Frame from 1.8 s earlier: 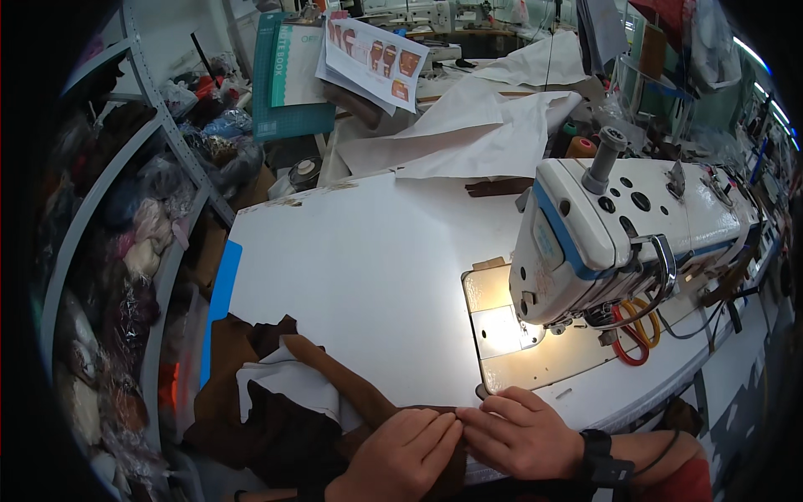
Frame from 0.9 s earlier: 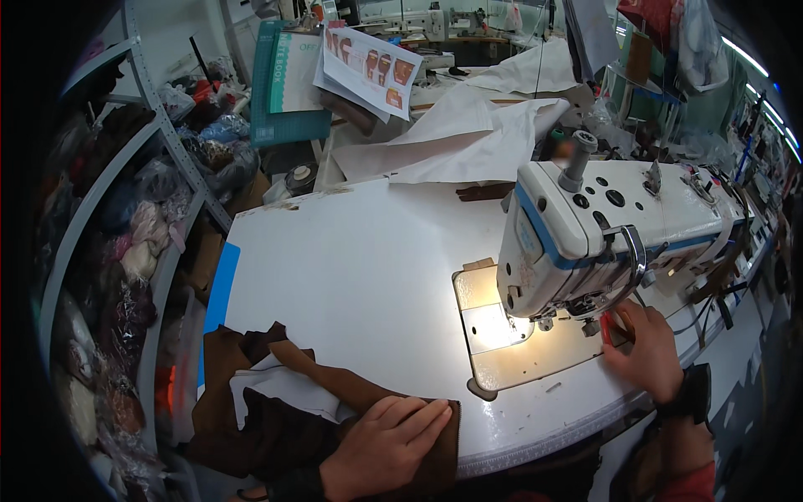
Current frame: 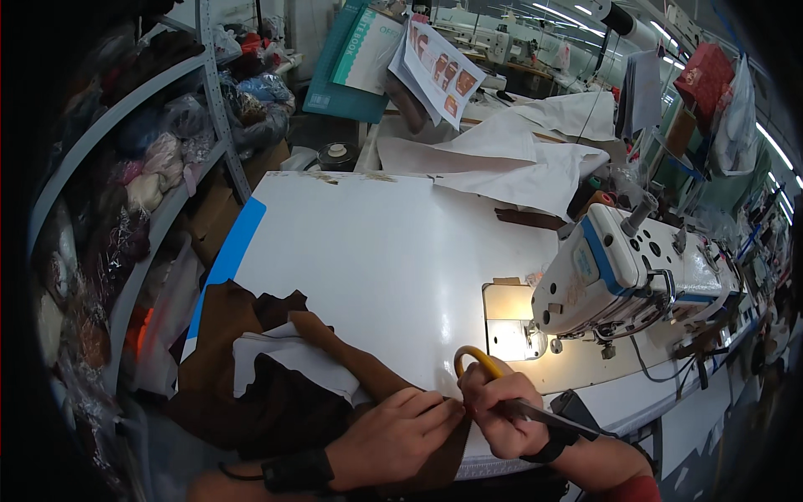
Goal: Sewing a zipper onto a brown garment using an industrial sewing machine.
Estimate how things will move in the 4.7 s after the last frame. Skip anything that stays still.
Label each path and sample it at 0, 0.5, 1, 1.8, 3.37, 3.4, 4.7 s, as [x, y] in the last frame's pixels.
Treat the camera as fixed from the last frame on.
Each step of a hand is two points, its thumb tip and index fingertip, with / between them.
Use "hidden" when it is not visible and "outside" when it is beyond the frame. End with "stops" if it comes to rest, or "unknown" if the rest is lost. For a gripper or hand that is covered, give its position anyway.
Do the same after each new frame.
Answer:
brown garment: [301, 383] [299, 384] [300, 387] [295, 388] [362, 404] [363, 398] [312, 417]
scissors with red and yellow handles: [506, 397] [517, 393] [527, 396] [497, 390] [596, 352] stops
left hand: [436, 441]/[457, 412] [438, 439]/[459, 409] [438, 441]/[461, 410] [432, 439]/[458, 410] [434, 271]/[428, 271] [420, 218]/[415, 222] [254, 386]/[239, 360]
right hand: [480, 407]/[476, 406] [497, 398]/[501, 415] [495, 409]/[503, 420] [471, 398]/[474, 401] [415, 417]/[413, 402] [404, 421]/[406, 403] unknown

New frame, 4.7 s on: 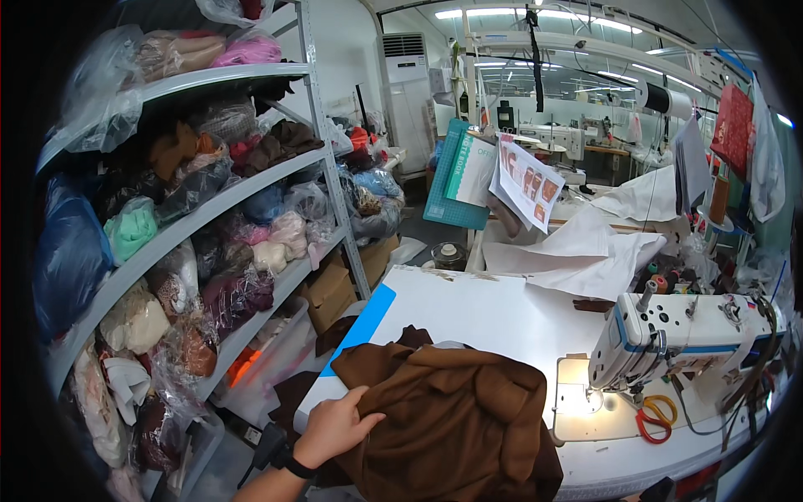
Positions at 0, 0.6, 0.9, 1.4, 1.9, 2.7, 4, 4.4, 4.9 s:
brown garment: [439, 414] [430, 347] [442, 378] [431, 387] [427, 397] [422, 393] [451, 380] [482, 383] [479, 383]
left hand: [377, 415]/[368, 397] [331, 213]/[332, 191] [383, 283]/[357, 255] [412, 393]/[428, 388] [438, 412]/[443, 401] [466, 437]/[465, 429] [441, 248]/[448, 240] [432, 370]/[438, 339] [474, 445]/[468, 435]

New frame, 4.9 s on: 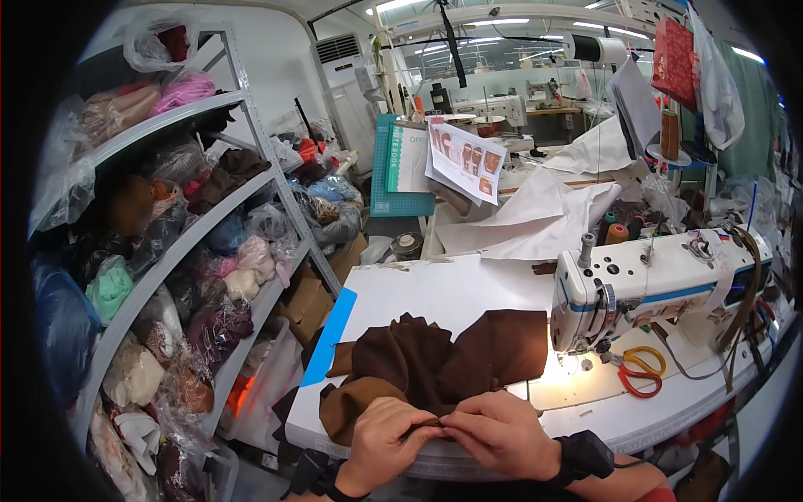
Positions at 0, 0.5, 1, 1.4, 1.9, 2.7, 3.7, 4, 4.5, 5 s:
left hand: [438, 428]/[429, 419] [449, 437]/[436, 429] [420, 417]/[418, 410] [375, 391]/[366, 388] [445, 455]/[443, 446] [464, 473]/[457, 451] [432, 442]/[434, 431] [447, 451]/[456, 432] [462, 475]/[466, 442] [459, 478]/[465, 454]
right hand: [454, 430]/[453, 416] [456, 436]/[454, 428] [456, 448]/[461, 427] [433, 423]/[438, 399] [479, 326]/[463, 304] [484, 432]/[460, 416] [467, 423]/[457, 411] [478, 431]/[463, 420] [502, 444]/[472, 428] [494, 449]/[473, 431]

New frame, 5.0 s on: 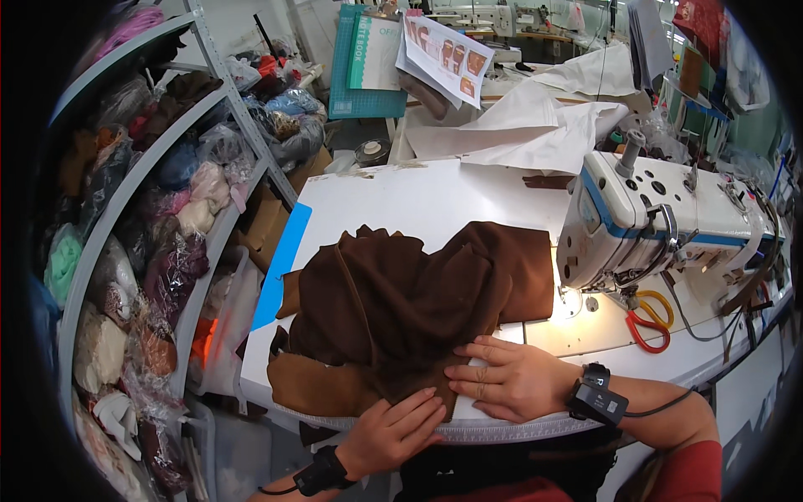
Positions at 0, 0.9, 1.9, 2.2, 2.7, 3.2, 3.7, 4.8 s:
scissors with red and yellow handles: [640, 315] [640, 315] [640, 315] [640, 315] [640, 315] [640, 330] [489, 420] [452, 413]
left hand: [441, 438]/[446, 410] [438, 416]/[437, 407] [429, 441]/[445, 424] stops
right hand: [481, 405]/[456, 383] [463, 403]/[446, 392] [490, 430]/[456, 415] [488, 429]/[459, 415] [599, 349]/[604, 328] [645, 359]/[659, 309] [484, 422]/[471, 415] [456, 416]/[443, 414]

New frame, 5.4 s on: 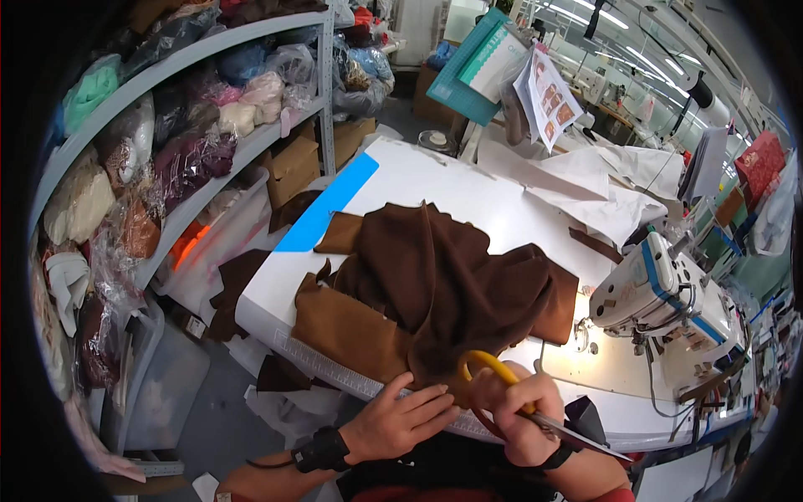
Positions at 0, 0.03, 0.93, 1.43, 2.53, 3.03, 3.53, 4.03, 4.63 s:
brown garment: [429, 299] [428, 297] [439, 286] [456, 287] [410, 259] [383, 290] [388, 294] [395, 294] [402, 292]
scissors with red and yellow handles: [527, 407] [515, 406] [502, 397] [616, 384] [634, 359] stops
left hand: [432, 425]/[452, 409] [431, 426]/[451, 410] [431, 418]/[444, 410] [436, 396]/[453, 382] [361, 134]/[353, 95] [470, 363]/[464, 348] [484, 370]/[479, 369] [485, 367]/[477, 364] [492, 350]/[492, 320]
right hand: [488, 412]/[489, 407] [490, 418]/[492, 413] [476, 399]/[480, 391] [595, 392]/[613, 369] [541, 260]/[523, 270] [519, 350]/[513, 346] [505, 364]/[506, 362] [488, 368]/[494, 358] [504, 376]/[501, 362]

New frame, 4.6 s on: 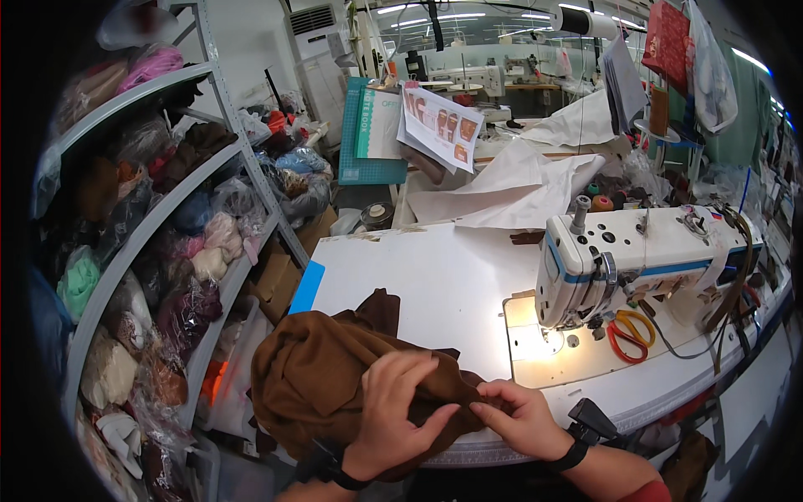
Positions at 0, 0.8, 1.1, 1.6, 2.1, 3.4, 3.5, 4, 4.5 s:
brown garment: [349, 376] [357, 373] [354, 374] [356, 379] [358, 379] [354, 388] [355, 386] [341, 391] [364, 398]
left hand: [442, 396]/[429, 373] [449, 406]/[450, 392] [448, 409]/[449, 394] [436, 419]/[430, 416] [459, 424]/[457, 421] [451, 425]/[453, 418] [410, 390]/[431, 394] [422, 408]/[436, 405] [304, 351]/[287, 329]
right hand: [473, 411]/[469, 398] [458, 407]/[460, 392] [458, 407]/[456, 397] [482, 395]/[471, 392] [466, 407]/[463, 405] [472, 404]/[462, 410] [478, 406]/[468, 411] [447, 439]/[456, 418] [466, 408]/[471, 406]

